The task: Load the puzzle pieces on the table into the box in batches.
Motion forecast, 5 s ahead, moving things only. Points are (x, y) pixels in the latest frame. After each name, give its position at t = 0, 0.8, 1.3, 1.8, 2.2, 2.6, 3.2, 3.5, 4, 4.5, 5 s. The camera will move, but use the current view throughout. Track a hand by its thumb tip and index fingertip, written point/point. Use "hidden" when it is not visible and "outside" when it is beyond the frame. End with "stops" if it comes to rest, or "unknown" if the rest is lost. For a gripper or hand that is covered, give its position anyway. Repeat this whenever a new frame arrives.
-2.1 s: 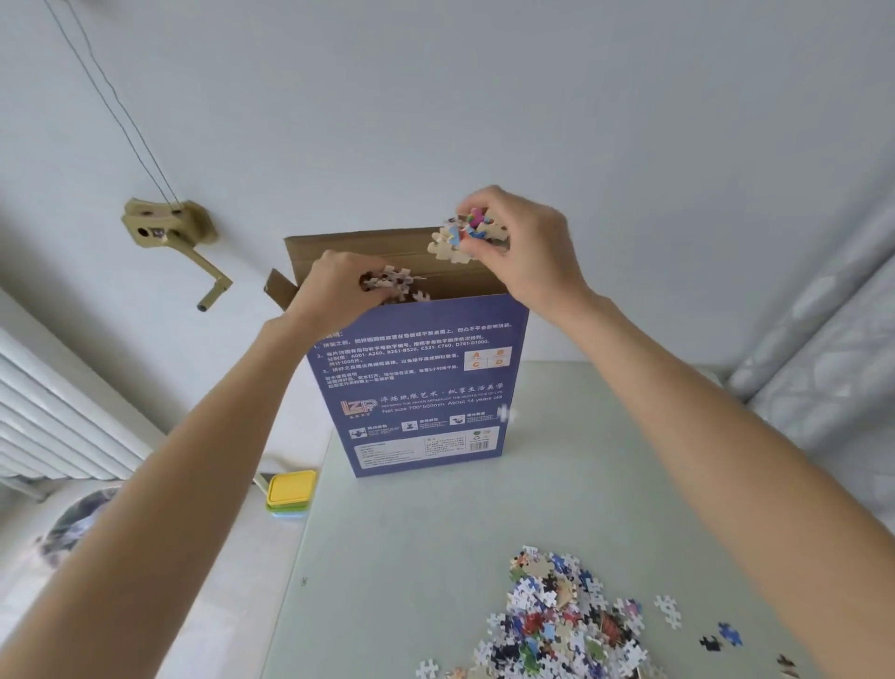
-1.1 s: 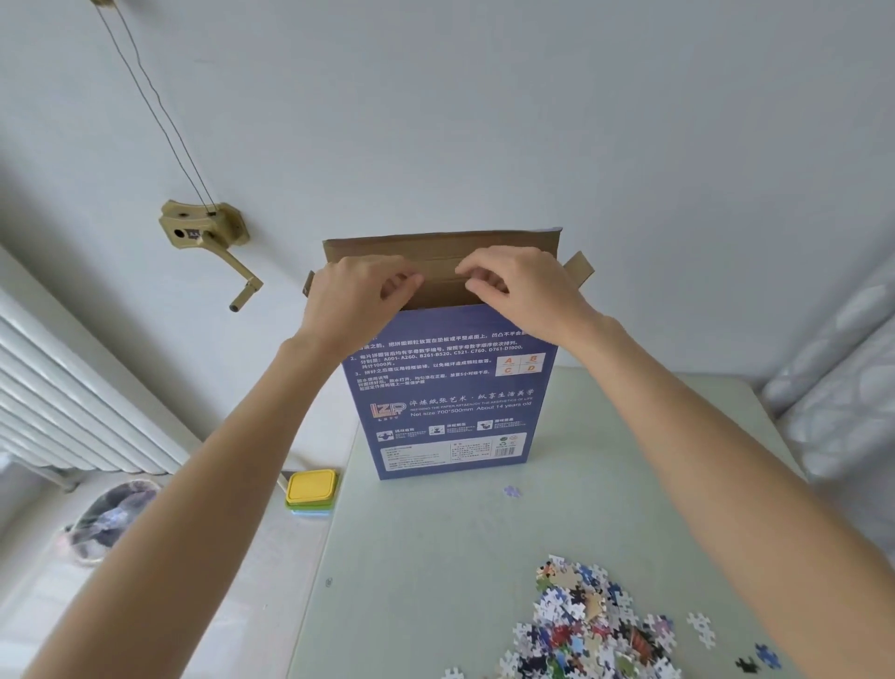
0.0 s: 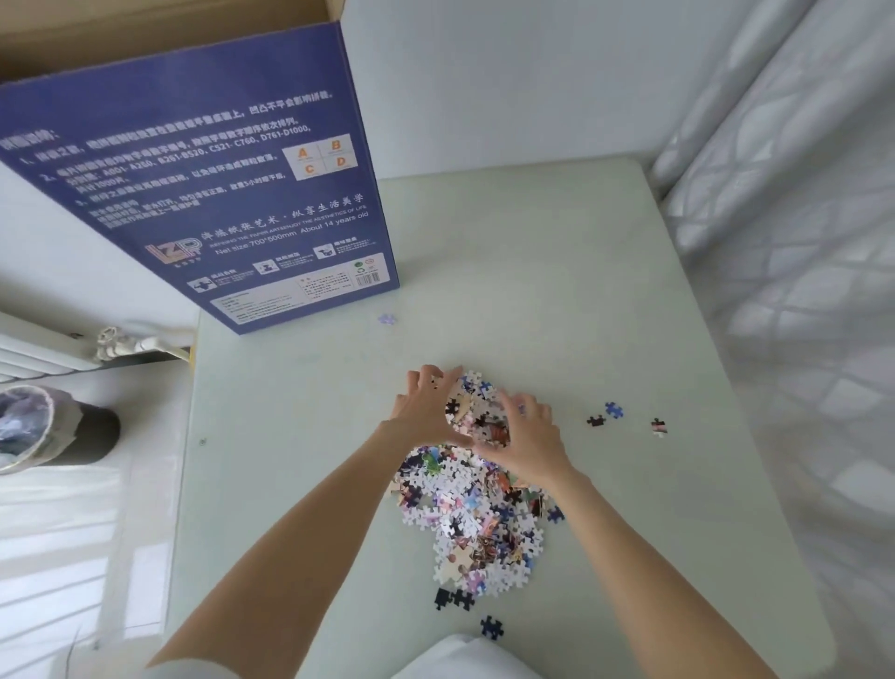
handful of puzzle pieces: hidden (435, 426) (418, 414) (385, 410) (257, 245) outside (45, 24) hidden hidden hidden hidden
handful of puzzle pieces: hidden (469, 432) (483, 420) (485, 418) (450, 342) (381, 195) outside (138, 14) hidden hidden hidden
pile of puzzle pieces: (473, 497) (430, 523) stops
left hand: (474, 441)/(460, 363) (443, 442)/(442, 409) (425, 422)/(424, 397) (396, 417)/(397, 392) (282, 252)/(280, 204) (105, 6)/outside (103, 59)/(80, 42) (54, 41)/(48, 37) (61, 88)/(64, 78) (53, 83)/(63, 74) (188, 216)/(214, 211)
right hand: (470, 444)/(498, 384) (461, 454)/(477, 409) (477, 430)/(489, 398) (471, 431)/(482, 393) (431, 363)/(438, 324) (362, 235)/(362, 185) outside (158, 43)/(107, 1) (97, 44)/(95, 11) (89, 51)/(97, 62) (357, 235)/(347, 237)

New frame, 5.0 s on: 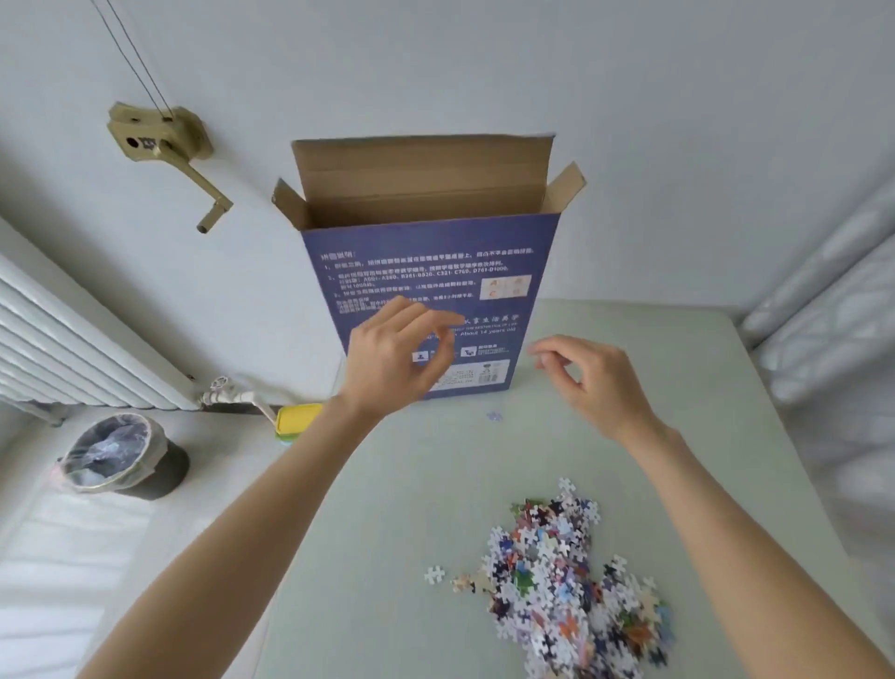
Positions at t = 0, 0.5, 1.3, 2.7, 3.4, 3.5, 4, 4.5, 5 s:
handful of puzzle pieces: hidden hidden (549, 566) (560, 465) (453, 145) (443, 144) (435, 162) (444, 188) (469, 186)
left hand: (445, 323)/(457, 321) (509, 439)/(498, 408) (545, 603)/(537, 535) (554, 454)/(544, 434) (444, 126)/(433, 113) (434, 125)/(423, 115) (423, 157)/(411, 142) (428, 189)/(427, 164) (428, 191)/(426, 193)
right hand: (545, 353)/(531, 351) (589, 515)/(580, 487) (549, 599)/(556, 529) (563, 476)/(568, 445) (458, 160)/(460, 123) (451, 159)/(451, 119) (445, 177)/(439, 148) (458, 191)/(451, 173) (458, 189)/(458, 189)

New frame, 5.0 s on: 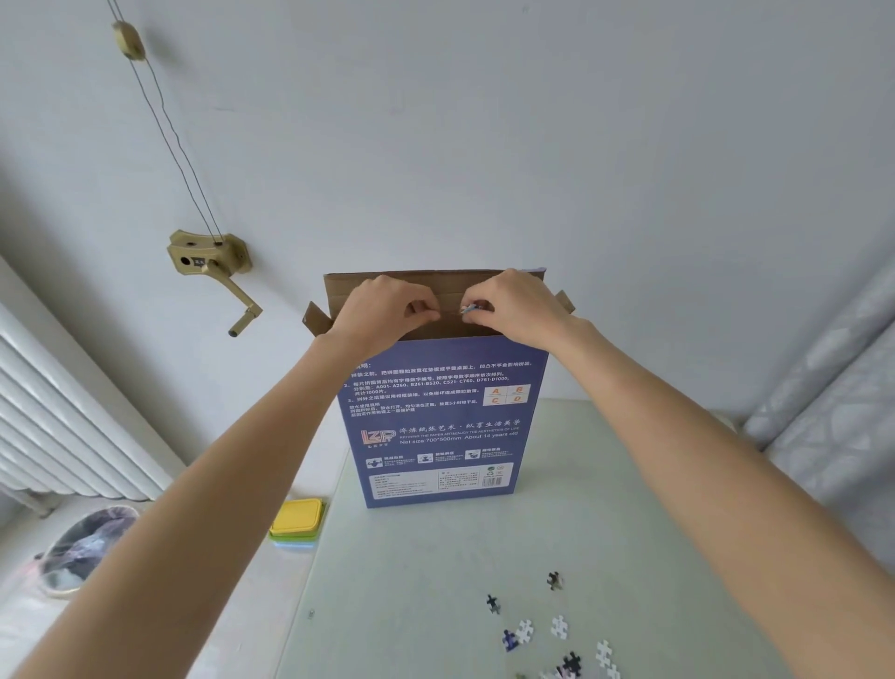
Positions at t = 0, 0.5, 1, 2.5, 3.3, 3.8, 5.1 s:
handful of puzzle pieces: hidden hidden hidden hidden outside outside (462, 296)
left hand: (437, 313)/(435, 313) (448, 385)/(455, 370) outside/(492, 662) outside outside outside (423, 323)/(425, 323)
right hand: (464, 311)/(463, 310) (512, 384)/(499, 376) outside outside outside outside (454, 312)/(457, 284)

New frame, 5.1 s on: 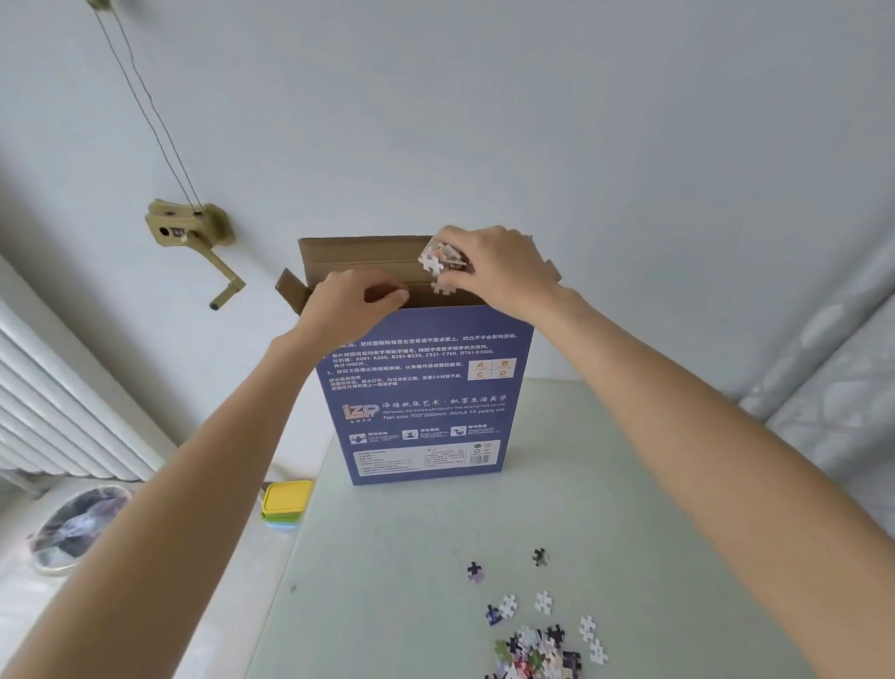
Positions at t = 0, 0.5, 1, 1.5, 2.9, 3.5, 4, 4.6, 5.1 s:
handful of puzzle pieces: (443, 262) (448, 281) hidden hidden hidden hidden hidden hidden hidden
handful of puzzle pieces: hidden hidden hidden hidden outside outside (484, 533) (407, 246) (399, 283)
handful of puzzle pieces: hidden hidden hidden hidden outside outside (570, 521) (459, 258) (460, 270)
left hand: (404, 291)/(406, 291) (392, 310)/(401, 307) (409, 350)/(415, 335) (492, 577)/(478, 534) outside outside (495, 540)/(471, 542) (422, 250)/(415, 248) (402, 291)/(403, 279)
right hand: (435, 278)/(438, 250) (435, 286)/(438, 286) (474, 372)/(476, 365) (539, 588)/(540, 545) outside outside/(583, 656) (547, 533)/(552, 511) (449, 265)/(446, 237) (448, 287)/(442, 261)

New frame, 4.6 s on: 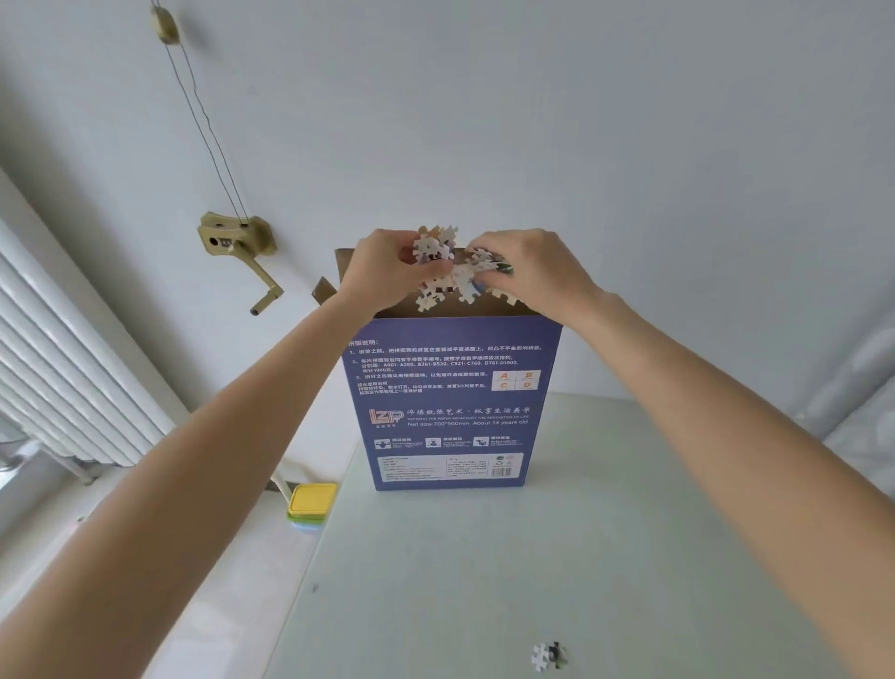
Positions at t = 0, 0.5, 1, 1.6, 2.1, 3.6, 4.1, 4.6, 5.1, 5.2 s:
handful of puzzle pieces: (435, 259) (426, 294) hidden hidden hidden hidden hidden hidden hidden hidden
handful of puzzle pieces: hidden hidden hidden hidden hidden outside outside (483, 634) (444, 263) (437, 271)
handful of puzzle pieces: hidden hidden hidden hidden hidden outside outside (579, 643) (519, 268) (508, 264)
white puzzle piece: hidden hidden (417, 516) (406, 528) (400, 534) hidden hidden hidden hidden hidden
left hand: (450, 263)/(443, 261) (429, 302)/(430, 291) (441, 307)/(445, 301) (423, 554)/(429, 537) (428, 579)/(411, 535) outside outside (500, 635)/(504, 621) (452, 259)/(454, 248) (445, 270)/(449, 259)
right hand: (476, 278)/(474, 251) (474, 299)/(469, 274) (466, 301)/(456, 298) (544, 614)/(532, 599) outside/(534, 650) outside outside (561, 664)/(572, 650) (499, 280)/(510, 265) (491, 273)/(502, 260)

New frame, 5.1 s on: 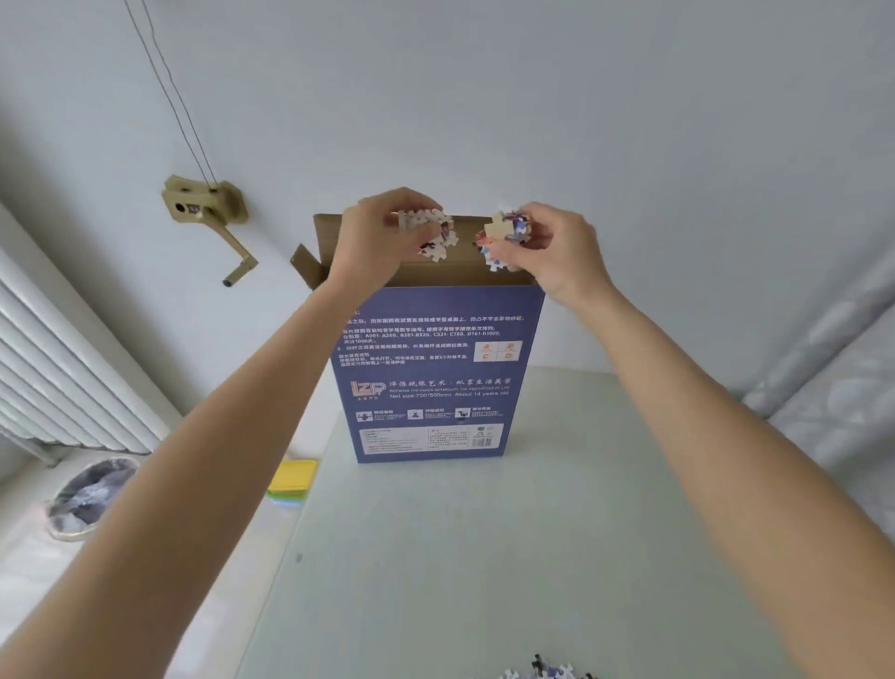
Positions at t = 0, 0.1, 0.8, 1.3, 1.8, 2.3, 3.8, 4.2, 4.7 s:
handful of puzzle pieces: hidden hidden hidden hidden hidden hidden outside (473, 648) (424, 264)
handful of puzzle pieces: hidden hidden hidden hidden hidden hidden outside (563, 655) (506, 241)
pile of puzzle pieces: (548, 671) (548, 671) (548, 671) (548, 671) (548, 671) outside outside stops
dark blue puzzle piece: hidden hidden (452, 507) (452, 507) (465, 570) hidden hidden hidden hidden
left hand: (436, 228)/(438, 216) (428, 239)/(432, 228) (416, 260)/(416, 266) (450, 475)/(460, 465) (475, 608)/(470, 558) outside outside (488, 665)/(469, 662) (434, 275)/(408, 285)
right hand: (484, 249)/(495, 234) (475, 242)/(486, 229) (460, 259)/(455, 262) (539, 519)/(527, 509) (571, 674)/(577, 642) outside/(527, 678) outside (539, 666)/(545, 632) (481, 249)/(493, 252)

